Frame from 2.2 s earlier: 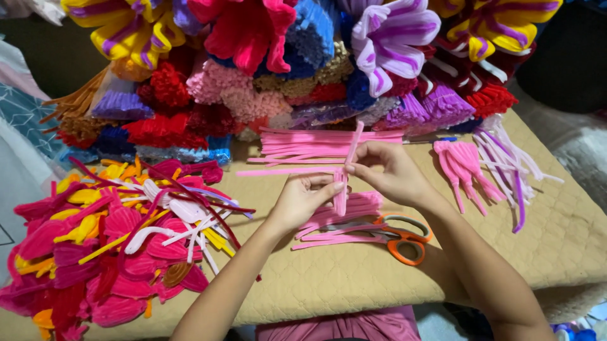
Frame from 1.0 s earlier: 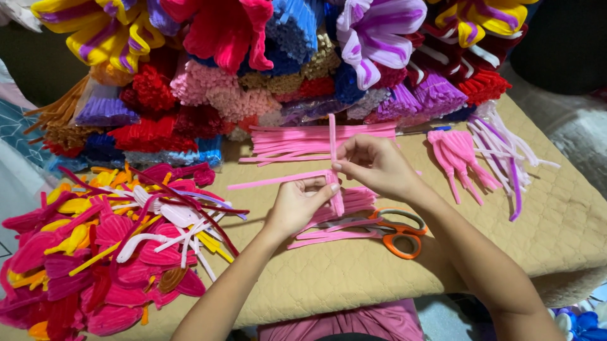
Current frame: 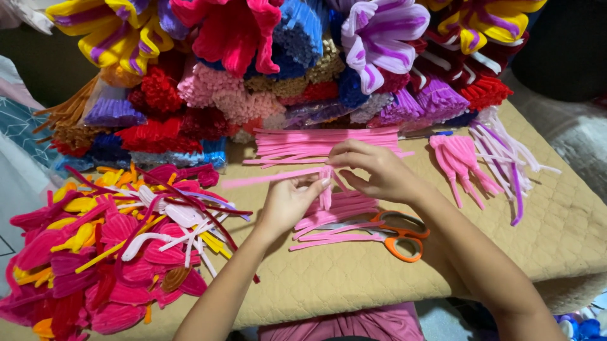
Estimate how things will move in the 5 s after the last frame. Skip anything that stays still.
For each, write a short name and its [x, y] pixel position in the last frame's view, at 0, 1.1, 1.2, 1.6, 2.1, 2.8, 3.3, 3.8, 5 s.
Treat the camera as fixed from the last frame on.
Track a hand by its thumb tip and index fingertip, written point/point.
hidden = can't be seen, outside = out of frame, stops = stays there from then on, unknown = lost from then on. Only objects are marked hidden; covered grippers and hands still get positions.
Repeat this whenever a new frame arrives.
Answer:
pink pipe-cleaner petal with stem: [325, 184] [327, 184] [326, 183] [326, 184] [330, 184] [299, 160] [292, 155] [278, 147] [299, 155]
short pink pipe cleaner: [337, 178] [335, 151] [332, 150] [332, 176] hidden hidden hidden hidden hidden
left hand: [332, 188]/[331, 185] [334, 184]/[334, 178] [333, 184]/[333, 179] [329, 197]/[330, 193] [338, 190]/[341, 180] [308, 160]/[308, 150] [302, 154]/[300, 143] [287, 145]/[284, 135] [309, 155]/[306, 146]
right hand: [341, 171]/[326, 164] [335, 163]/[334, 159] [335, 163]/[331, 159] [336, 174]/[336, 174] [339, 173]/[339, 175] [346, 217]/[344, 218] [341, 238]/[340, 232] [345, 200]/[342, 200] [325, 172]/[323, 183]

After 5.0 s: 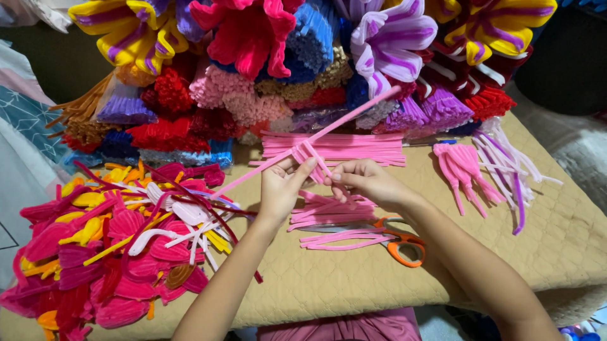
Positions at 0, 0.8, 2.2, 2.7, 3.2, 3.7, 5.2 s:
pink pipe-cleaner petal with stem: [307, 158] [271, 145] [322, 182] [332, 186] [340, 188] [340, 190] [323, 181]
short pink pipe cleaner: [324, 170] [308, 163] [351, 172] [353, 168] [350, 164] [349, 164] [342, 177]
left hand: [317, 159]/[314, 150] [277, 142]/[275, 134] [334, 185]/[333, 180] [345, 190]/[341, 180] [355, 195]/[353, 185] [356, 194]/[354, 187] [336, 177]/[336, 176]
right hand: [333, 177]/[330, 187] [330, 179]/[321, 178] [348, 181]/[346, 174] [351, 181]/[354, 176] [347, 175]/[345, 168] [347, 178]/[346, 169] [344, 169]/[336, 162]

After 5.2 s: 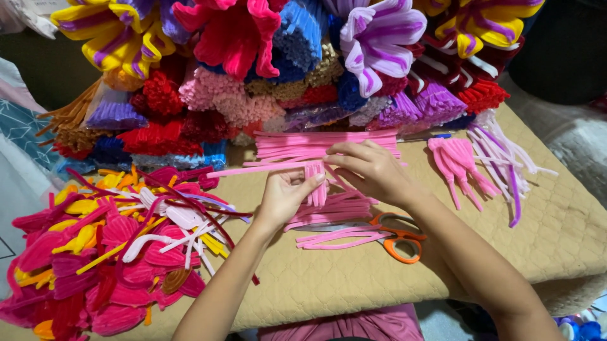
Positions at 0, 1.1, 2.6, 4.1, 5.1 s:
pink pipe-cleaner petal with stem: [315, 179] [318, 183] [333, 194] [332, 208] [332, 200]
short pink pipe cleaner: [334, 175] [330, 153] [344, 194] hidden hidden
left hand: [328, 175]/[328, 174] [332, 180]/[331, 181] [349, 204]/[344, 208] [350, 224]/[355, 226] [357, 214]/[374, 213]
right hand: [336, 167]/[327, 160] [336, 163]/[332, 159] [341, 177]/[339, 177] [332, 198]/[329, 198] [359, 185]/[355, 182]

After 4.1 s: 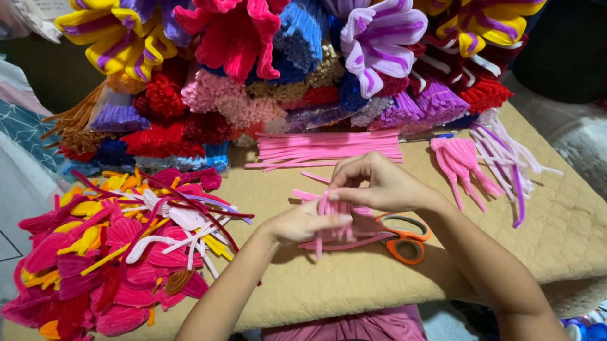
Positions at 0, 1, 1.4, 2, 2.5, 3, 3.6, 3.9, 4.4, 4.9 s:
pink pipe-cleaner petal with stem: [333, 208] [332, 200] [330, 199] [338, 213] [343, 217] [352, 224] [337, 209] [295, 182] [284, 182] [283, 182]
left hand: [351, 224]/[356, 226] [357, 214]/[375, 213] [357, 210]/[367, 201] [359, 240]/[379, 251] [360, 247]/[378, 260] [368, 249]/[382, 264] [358, 232]/[380, 235] [322, 175]/[340, 151] [305, 168]/[317, 137] [303, 167]/[315, 134]
right hand: [332, 198]/[329, 198] [359, 185]/[355, 182] [347, 194]/[344, 189] [353, 206]/[334, 206] [357, 207]/[337, 203] [344, 225]/[332, 227] [339, 212]/[323, 202] [330, 176]/[333, 167] [317, 198]/[313, 174] [314, 190]/[311, 167]

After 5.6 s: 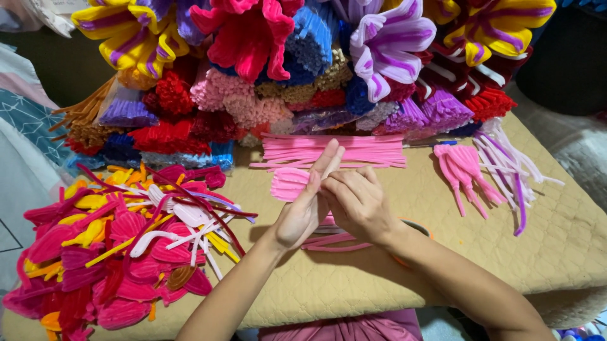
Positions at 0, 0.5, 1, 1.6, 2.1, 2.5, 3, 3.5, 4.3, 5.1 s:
pink pipe-cleaner petal with stem: [291, 185] [323, 178] [316, 218] [319, 225] [323, 252] [323, 196] [335, 200] [343, 201] [336, 200] [343, 203]
left hand: [317, 174]/[334, 142] [265, 169]/[315, 172] [333, 212]/[335, 215] [330, 232]/[328, 234] [334, 253]/[330, 253] [324, 188]/[315, 193] [328, 193]/[318, 198] [342, 201]/[328, 209] [338, 205]/[333, 210] [339, 214]/[334, 214]
right hand: [322, 187]/[321, 182] [356, 176]/[352, 173] [354, 198]/[343, 201] [364, 218]/[362, 214] [370, 209]/[362, 209] [351, 220]/[351, 223] [345, 208]/[345, 209] [353, 203]/[348, 208] [348, 202]/[345, 202] [348, 214]/[352, 216]

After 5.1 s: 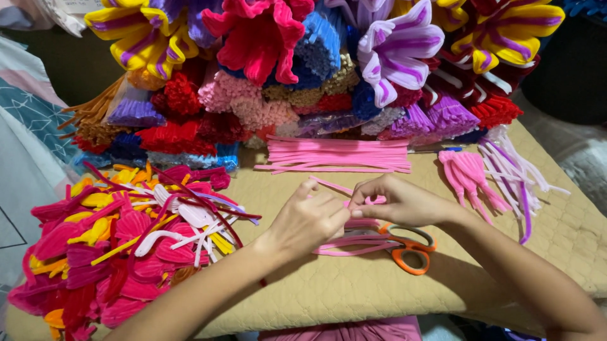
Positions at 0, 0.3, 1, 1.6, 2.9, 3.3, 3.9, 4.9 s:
pink pipe-cleaner petal with stem: [347, 206] [349, 209] [354, 185] [369, 198] [424, 172] stops
left hand: [343, 217]/[338, 216] [341, 202]/[341, 204] [369, 211]/[364, 217] [379, 227]/[373, 229] unknown
right hand: [353, 217]/[356, 219] [350, 212]/[351, 218] [379, 179]/[370, 178] [379, 181]/[376, 186] [452, 162]/[456, 159] [414, 176]/[417, 165] [346, 165]/[347, 158] [347, 189]/[349, 195]

